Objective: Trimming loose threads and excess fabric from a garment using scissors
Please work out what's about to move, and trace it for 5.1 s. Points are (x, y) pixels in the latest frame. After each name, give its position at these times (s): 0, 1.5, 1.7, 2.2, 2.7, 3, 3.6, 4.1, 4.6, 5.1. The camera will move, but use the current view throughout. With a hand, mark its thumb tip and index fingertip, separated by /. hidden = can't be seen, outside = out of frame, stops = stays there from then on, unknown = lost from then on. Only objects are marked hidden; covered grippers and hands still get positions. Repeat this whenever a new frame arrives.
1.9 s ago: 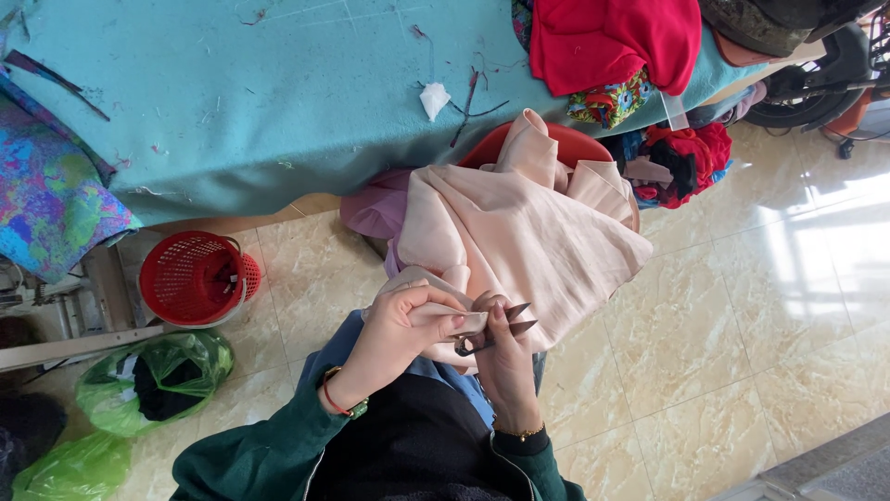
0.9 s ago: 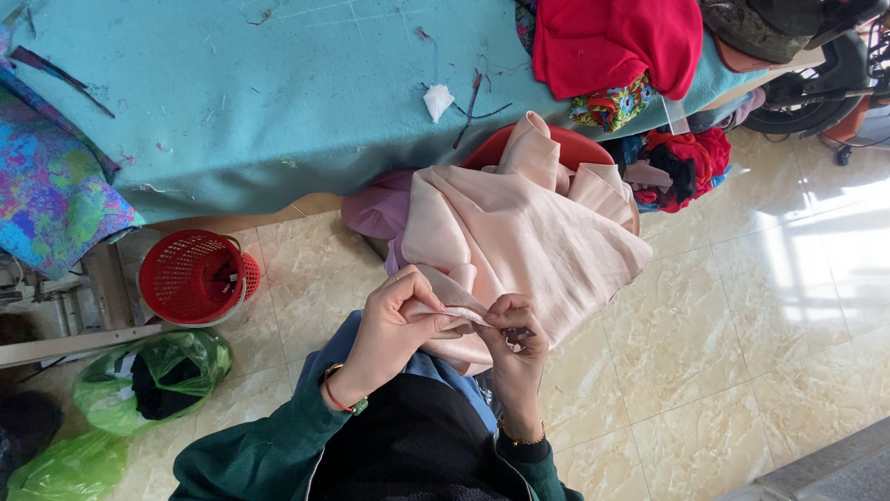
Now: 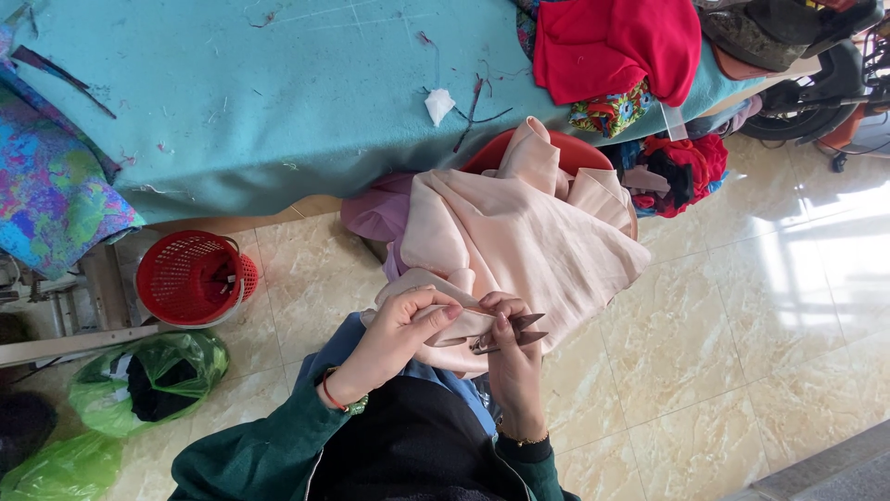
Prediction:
metal thread snips: (510, 335) (508, 331) (526, 327) (514, 345) (530, 335) (531, 333) (514, 338) (517, 338) (516, 335) (502, 345)
left hand: (452, 314)/(462, 316) (464, 310)/(467, 313) (464, 306)/(469, 308) (477, 336)/(493, 320) (452, 315)/(456, 312) (451, 316)/(460, 319) (460, 320)/(465, 321) (462, 322)/(465, 329) (465, 324)/(469, 323) (470, 332)/(461, 347)
right hand: (498, 319)/(496, 318) (502, 307)/(493, 316) (522, 304)/(508, 292) (495, 331)/(497, 311) (509, 324)/(504, 305) (511, 321)/(512, 301) (486, 323)/(483, 325) (500, 321)/(492, 328) (499, 319)/(490, 326) (487, 331)/(481, 341)

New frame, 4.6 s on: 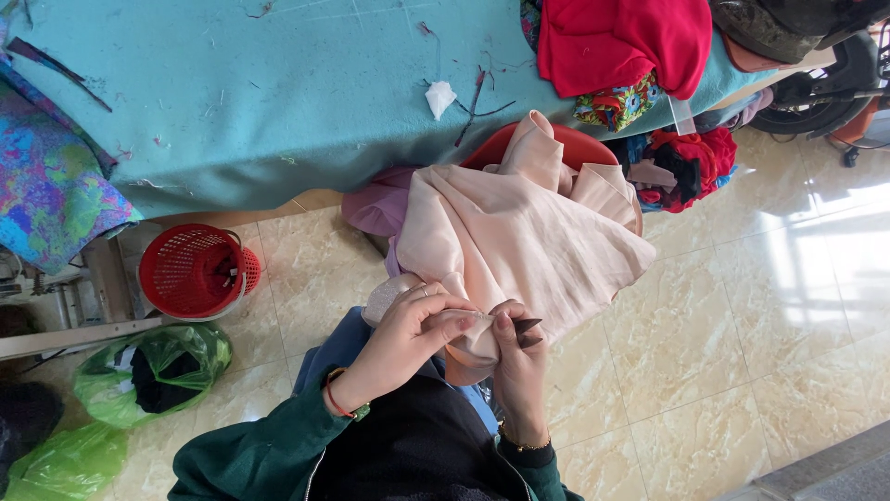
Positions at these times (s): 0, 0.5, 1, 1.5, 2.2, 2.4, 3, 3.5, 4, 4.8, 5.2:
metal thread snips: (519, 333) (505, 343) (515, 346) (523, 337) (512, 338) (513, 337) (532, 360) (535, 357) (568, 340) (522, 338) (530, 333)
left hand: (467, 321)/(471, 320) (472, 329)/(463, 345) (462, 324)/(456, 336) (459, 303)/(470, 308) (469, 314)/(488, 317) (472, 316)/(489, 320) (473, 319)/(488, 322) (491, 354)/(498, 341) (480, 330)/(482, 334) (469, 312)/(475, 314) (473, 342)/(479, 318)
right hand: (502, 316)/(493, 323) (490, 328)/(483, 338) (495, 333)/(492, 340) (506, 328)/(510, 313) (489, 335)/(511, 318) (490, 334)/(511, 319) (546, 336)/(551, 313) (546, 324)/(542, 312) (591, 324)/(567, 312) (483, 332)/(487, 324) (503, 327)/(505, 326)

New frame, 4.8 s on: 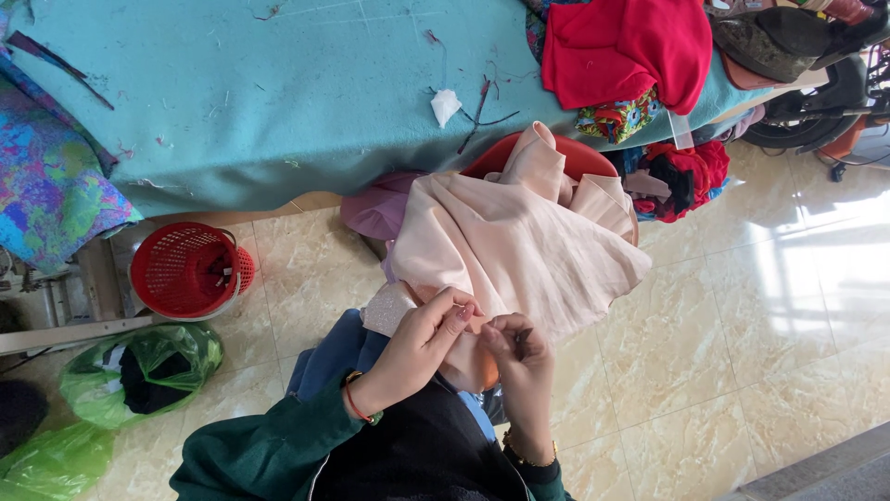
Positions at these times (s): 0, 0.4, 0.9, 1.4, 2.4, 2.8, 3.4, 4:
metal thread snips: (520, 342) (529, 337) (533, 350) (526, 343) (522, 362) (541, 360) (539, 353) (536, 352)
left hand: (470, 316)/(476, 318) (473, 345)/(479, 322) (468, 334)/(479, 313) (468, 330)/(471, 330) (488, 355)/(465, 368) (461, 333)/(459, 345) (472, 340)/(466, 335) (461, 328)/(462, 324)
right hand: (482, 335)/(487, 328) (502, 331)/(504, 330) (508, 330)/(500, 313) (497, 332)/(495, 335) (500, 351)/(494, 359) (521, 355)/(511, 367) (510, 341)/(509, 345) (500, 344)/(506, 341)

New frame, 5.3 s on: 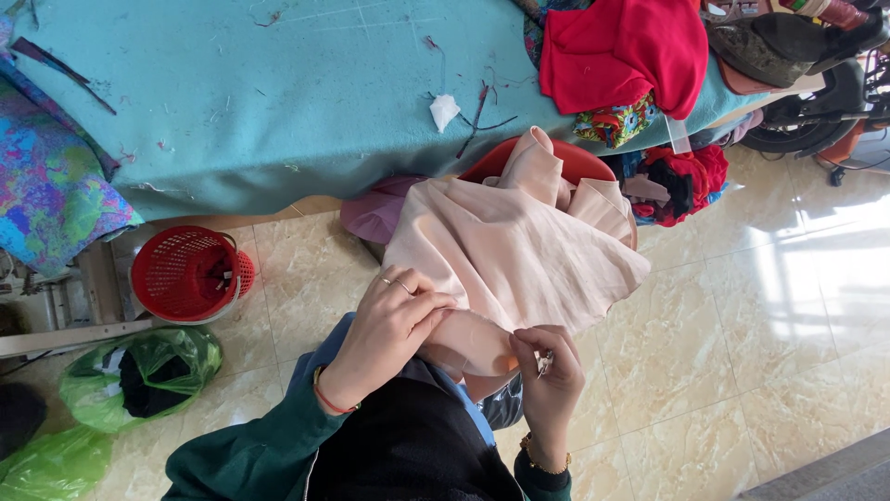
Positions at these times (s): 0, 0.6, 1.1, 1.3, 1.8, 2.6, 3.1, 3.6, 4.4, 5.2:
metal thread snips: (542, 363) (470, 391) (506, 376) (523, 371) (533, 370) (543, 370) (549, 371) (591, 355) (531, 340) (532, 345)
left hand: (441, 311)/(454, 301) (427, 289)/(433, 276) (439, 313)/(429, 274) (444, 320)/(434, 278) (445, 322)/(433, 279) (446, 312)/(428, 282) (447, 317)/(429, 283) (442, 302)/(430, 287) (484, 315)/(470, 312) (489, 321)/(492, 331)
right hand: (510, 344)/(515, 338) (452, 361)/(453, 354) (498, 351)/(502, 341) (517, 350)/(523, 338) (524, 351)/(532, 340) (533, 350)/(538, 344) (539, 347)/(545, 342) (587, 341)/(591, 329) (539, 306)/(530, 312) (532, 325)/(533, 325)

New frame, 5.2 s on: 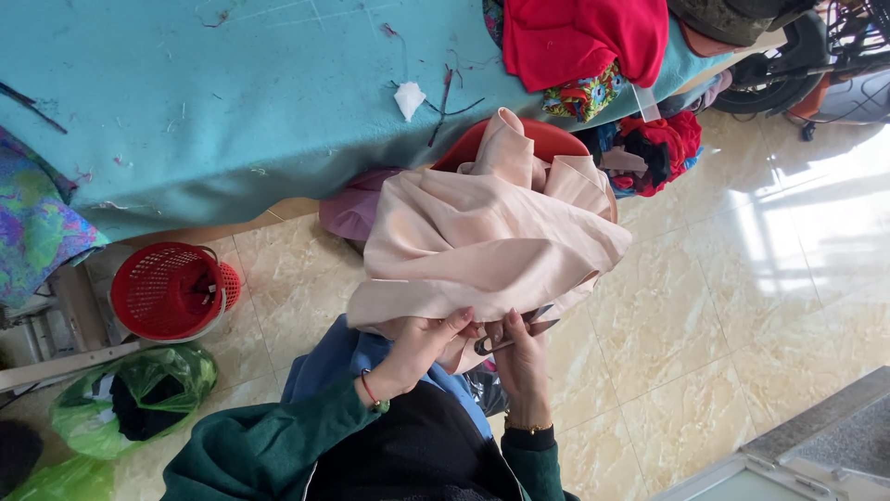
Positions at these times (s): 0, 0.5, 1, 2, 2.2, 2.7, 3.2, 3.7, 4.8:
metal thread snips: (516, 331) (513, 336) (523, 341) (532, 348) (532, 348) (531, 350) (536, 363) (519, 351) (517, 354)
left hand: (469, 312)/(474, 321) (469, 321)/(467, 307) (469, 318)/(480, 322) (463, 324)/(473, 319) (467, 331)/(475, 335) (462, 333)/(474, 308) (456, 331)/(463, 322) (462, 337)/(471, 336) (465, 332)/(473, 336)
right hand: (514, 312)/(515, 311) (502, 314)/(504, 324) (524, 316)/(513, 332) (527, 328)/(522, 326) (526, 329)/(523, 326) (522, 330)/(518, 334) (514, 341)/(506, 344) (496, 331)/(489, 332) (505, 326)/(495, 318)

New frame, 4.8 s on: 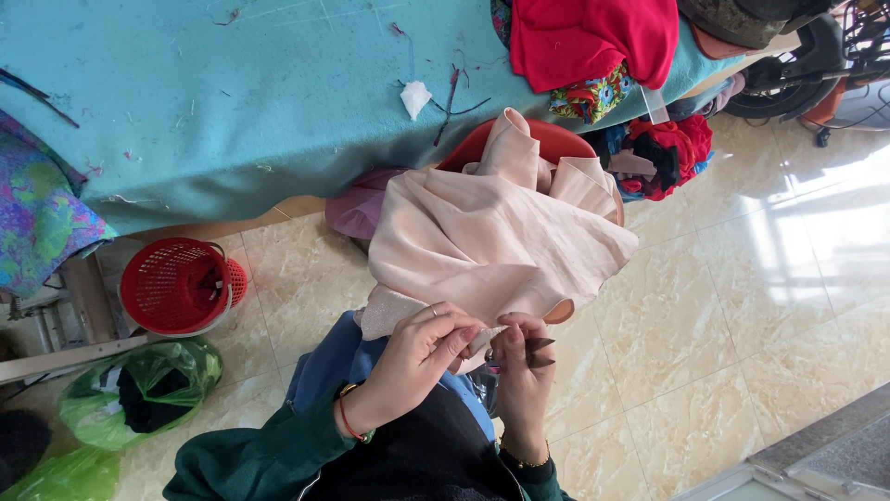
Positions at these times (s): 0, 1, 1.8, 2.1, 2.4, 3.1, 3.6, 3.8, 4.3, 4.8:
metal thread snips: (524, 356) (523, 351) (526, 350) (523, 351) (523, 353) (488, 398) (451, 398) (446, 399) (486, 398) (512, 309)
left hand: (472, 334)/(481, 338) (465, 326)/(468, 326) (466, 341)/(475, 317) (467, 331)/(475, 323) (462, 333)/(473, 323) (464, 323)/(459, 358) (448, 331)/(411, 360) (418, 336)/(402, 368) (444, 334)/(463, 341) (471, 306)/(467, 275)
right hand: (513, 328)/(502, 320) (519, 326)/(512, 325) (521, 326)/(514, 323) (515, 326)/(508, 322) (499, 334)/(503, 317) (475, 362)/(476, 351) (451, 377)/(437, 360) (449, 380)/(430, 362) (473, 358)/(475, 352) (490, 297)/(496, 267)

